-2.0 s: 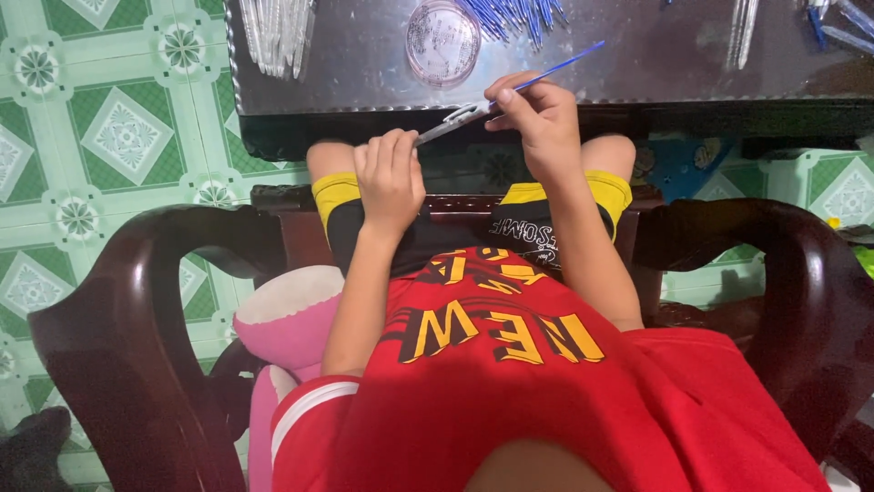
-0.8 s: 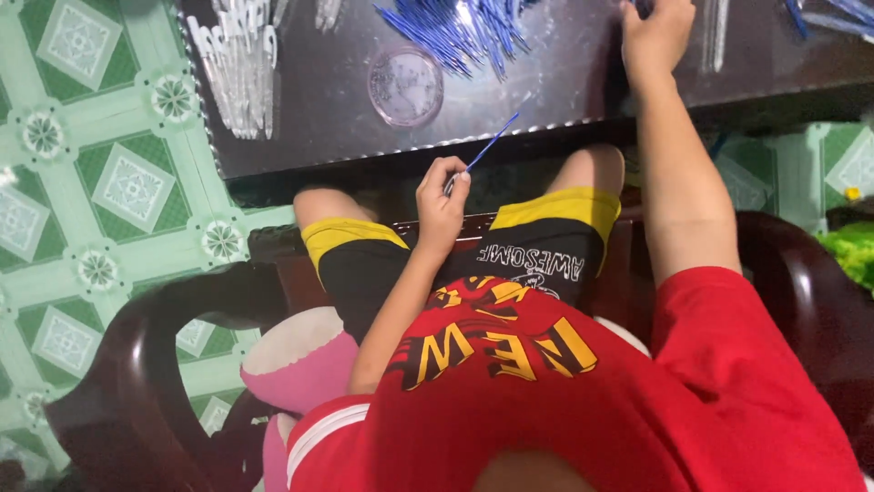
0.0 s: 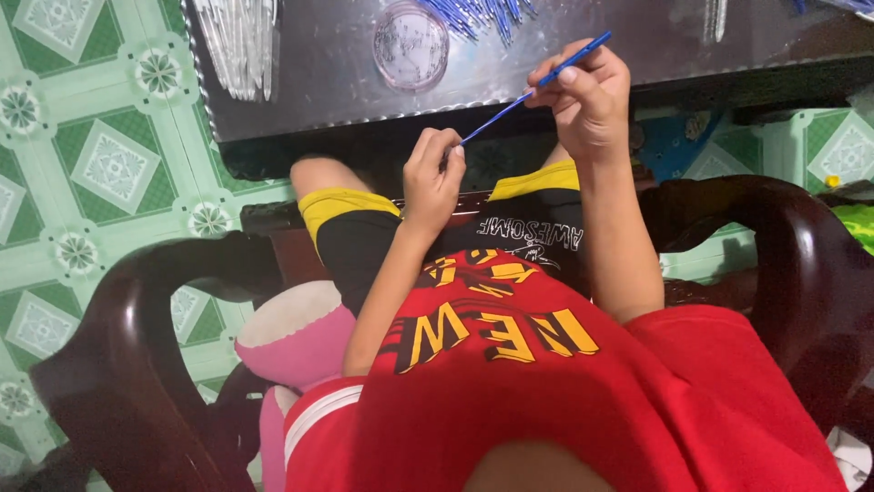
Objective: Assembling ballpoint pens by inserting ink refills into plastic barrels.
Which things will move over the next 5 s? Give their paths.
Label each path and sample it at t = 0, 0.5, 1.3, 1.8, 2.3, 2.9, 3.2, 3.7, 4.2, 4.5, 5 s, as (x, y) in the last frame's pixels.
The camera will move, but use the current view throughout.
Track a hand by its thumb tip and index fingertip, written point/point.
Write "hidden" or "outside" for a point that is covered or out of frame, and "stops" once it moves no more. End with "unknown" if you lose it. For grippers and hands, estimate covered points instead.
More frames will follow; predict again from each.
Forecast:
clear pen barrel with white clip: (447, 154) (439, 157) (433, 176) (455, 173) (471, 161) (531, 162) (546, 174) (538, 195) (528, 213) stops
thin blue ink refill: (494, 119) (489, 122) hidden hidden hidden (507, 176) (515, 190) (503, 207) (492, 223) stops
blue pen plunger: (574, 59) (564, 66) (500, 128) (505, 127) (509, 126) (606, 114) (627, 131) (633, 165) (619, 186) stops
left hand: (457, 147)/(463, 147) (453, 147)/(461, 147) (480, 150)/(473, 130) (454, 175)/(477, 161) (476, 195)/(475, 141) (476, 203)/(479, 188) (475, 222)/(476, 205) (456, 237)/(459, 213) (447, 247)/(448, 226) (450, 254)/(448, 230) (438, 250)/(445, 230)
right hand: (557, 68)/(556, 62) (545, 80)/(543, 68) (496, 129)/(497, 83) (470, 170)/(454, 109) (496, 138)/(510, 105) (599, 125)/(618, 93) (631, 140)/(646, 107) (644, 171)/(656, 148) (626, 188)/(626, 171) (629, 192)/(616, 181) (636, 187)/(619, 182)

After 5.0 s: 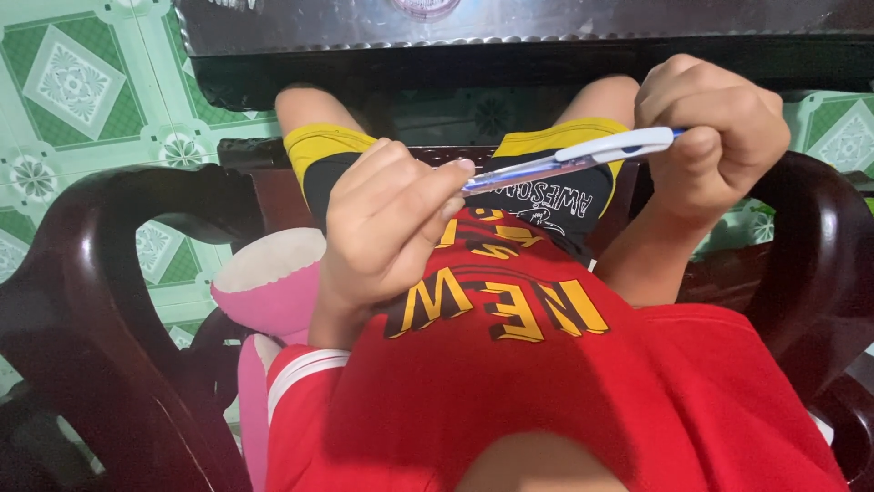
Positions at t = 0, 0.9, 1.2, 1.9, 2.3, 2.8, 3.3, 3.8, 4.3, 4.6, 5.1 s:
clear pen barrel with white clip: hidden hidden hidden hidden outside (350, 12) (355, 0) (345, 9) (351, 14) (357, 11) outside
left hand: (455, 195)/(465, 172) (354, 44)/(347, 32) outside outside outside (275, 0)/(289, 8) (289, 28)/(297, 17) (286, 33)/(290, 28) (290, 38)/(286, 35) (295, 32)/(293, 31) (303, 14)/(301, 8)

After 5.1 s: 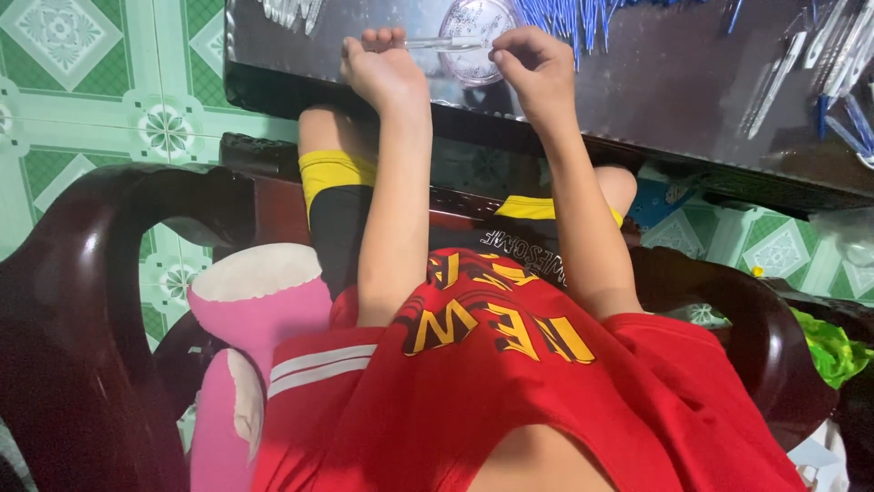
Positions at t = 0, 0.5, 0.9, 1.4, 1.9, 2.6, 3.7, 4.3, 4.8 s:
clear pen barrel with white clip: (426, 44) (444, 51) (514, 163) (505, 183) (478, 174) (501, 171) (516, 160) (526, 130) (526, 135)
thin blue ink refill: hidden hidden hidden hidden hidden (593, 111) (595, 80) (578, 79) (586, 89)
left hand: (350, 41)/(350, 35) (362, 28)/(370, 29) (474, 183)/(496, 134) (513, 178)/(536, 153) (492, 152)/(506, 119) (511, 170)/(527, 139) (519, 160)/(534, 129) (523, 136)/(539, 106) (527, 138)/(542, 116)
right hand: (496, 51)/(492, 47) (509, 57)/(511, 44) (564, 130)/(565, 130) (530, 156)/(532, 135) (570, 60)/(572, 62) (550, 130)/(547, 126) (637, 90)/(637, 62) (724, 27)/(703, 40) (715, 13)/(713, 17)

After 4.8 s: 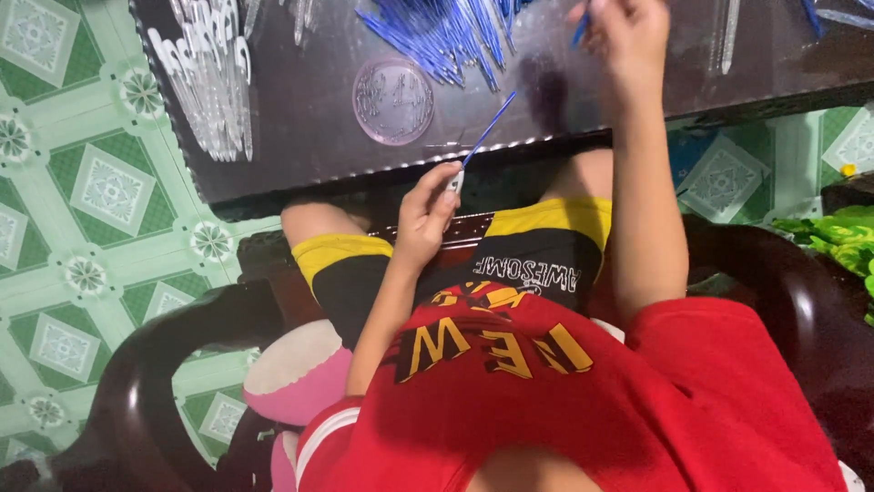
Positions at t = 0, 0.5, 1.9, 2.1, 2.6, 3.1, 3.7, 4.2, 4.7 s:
clear pen barrel with white clip: (451, 190) (426, 258) (393, 312) (393, 313) (394, 310) (396, 314) (401, 320) (406, 323) (423, 344)
thin blue ink refill: (489, 128) (478, 199) (457, 288) (457, 287) (462, 277) (463, 283) (467, 293) (456, 282) hidden
blue pen plunger: (582, 27) (594, 207) (534, 281) (530, 276) (535, 258) (537, 259) (538, 274) (521, 242) hidden
left hand: (452, 192)/(459, 167) (429, 261)/(436, 238) (390, 314)/(402, 306) (393, 313)/(403, 305) (397, 306)/(409, 298) (395, 313)/(408, 302) (397, 321)/(413, 308) (406, 332)/(427, 299) (438, 305)/(432, 296)
right hand: (581, 15)/(584, 16) (581, 224)/(565, 195) (542, 276)/(515, 258) (537, 271)/(518, 257) (547, 251)/(526, 244) (557, 253)/(529, 248) (552, 263)/(522, 261) (529, 241)/(529, 240) (443, 319)/(397, 275)

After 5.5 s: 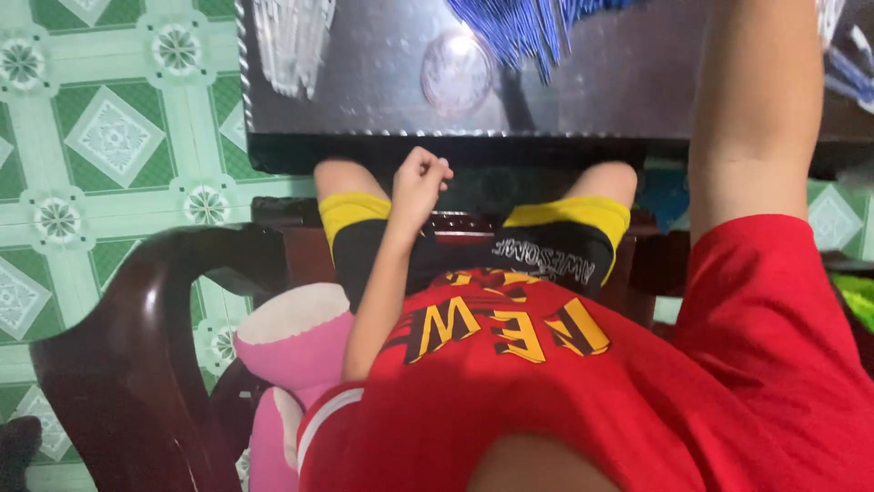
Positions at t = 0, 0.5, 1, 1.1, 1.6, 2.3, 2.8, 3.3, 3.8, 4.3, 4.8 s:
clear pen barrel with white clip: hidden hidden hidden hidden hidden hidden hidden hidden hidden (423, 70) (463, 90)
small metal spring: hidden hidden hidden hidden hidden hidden (532, 60) (542, 64) (542, 63) (506, 17) (498, 55)
left hand: (442, 159)/(441, 168) (385, 88)/(379, 85) (422, 93)/(404, 74) (452, 100)/(432, 74) (453, 78)/(454, 72) (400, 37)/(388, 33) (317, 19)/(302, 13) (326, 24)/(311, 21) (328, 23)/(316, 28) (412, 68)/(423, 44) (458, 89)/(469, 68)

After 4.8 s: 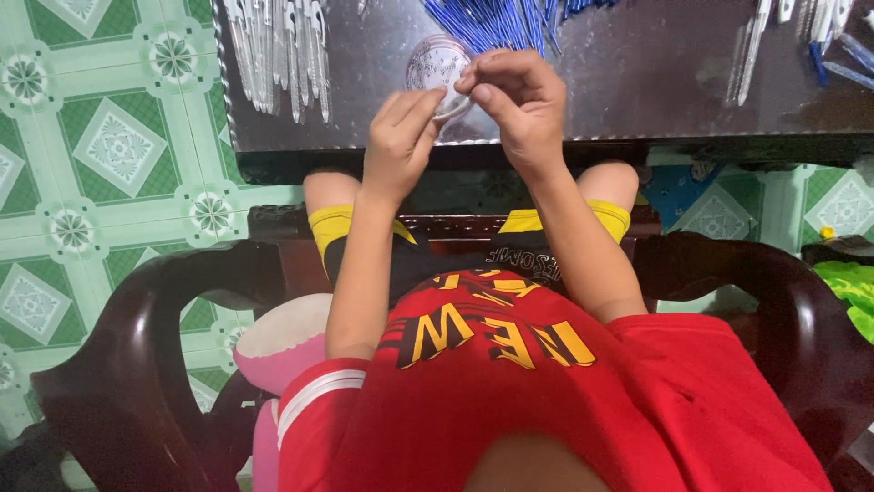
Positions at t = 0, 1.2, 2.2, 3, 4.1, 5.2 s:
clear pen barrel with white clip: (440, 115) (451, 158) (470, 167) (478, 206) (459, 97) (497, 21)
thin blue ink refill: hidden hidden (484, 132) (565, 159) (489, 59) outside
left hand: (435, 113)/(444, 93) (456, 161)/(466, 140) (479, 155)/(487, 152) (499, 199)/(506, 195) (468, 89)/(475, 84) (510, 13)/(520, 7)
right hand: (474, 87)/(481, 68) (505, 32)/(513, 37) (480, 183)/(482, 185) (510, 184)/(508, 184) unknown

